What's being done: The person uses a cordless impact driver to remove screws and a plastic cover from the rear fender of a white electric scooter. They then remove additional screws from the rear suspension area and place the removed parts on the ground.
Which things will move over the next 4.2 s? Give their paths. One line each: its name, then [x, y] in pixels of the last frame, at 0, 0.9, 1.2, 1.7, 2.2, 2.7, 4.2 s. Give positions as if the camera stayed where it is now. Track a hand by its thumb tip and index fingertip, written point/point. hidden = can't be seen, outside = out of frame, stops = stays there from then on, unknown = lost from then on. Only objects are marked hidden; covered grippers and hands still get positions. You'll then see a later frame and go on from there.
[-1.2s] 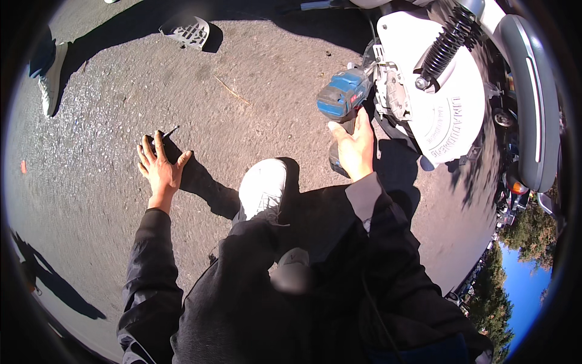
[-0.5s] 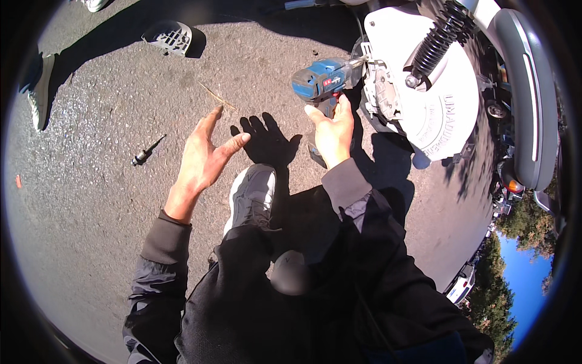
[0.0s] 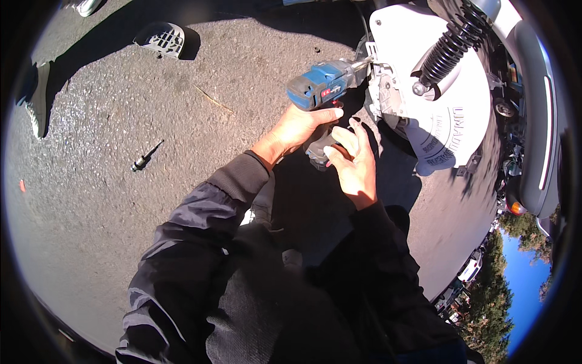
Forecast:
blue cordless impact driver: [321, 100] [316, 97] [305, 102] [165, 124] [156, 123] [150, 124] [154, 119]
folding metal scooter footrest: [389, 96] [389, 96] [389, 96] [389, 96] [389, 96] [389, 96] [365, 109]
left hand: [339, 114]/[337, 97] [333, 107]/[332, 93] [317, 110]/[319, 101] [168, 113]/[177, 111] [157, 125]/[153, 123] [164, 131]/[144, 122] [160, 140]/[138, 128]
right hand: [330, 150]/[351, 120] [315, 186]/[330, 178] [315, 184]/[329, 178] [315, 181]/[334, 177] [330, 160]/[331, 161] [336, 127]/[334, 127] [365, 123]/[359, 118]

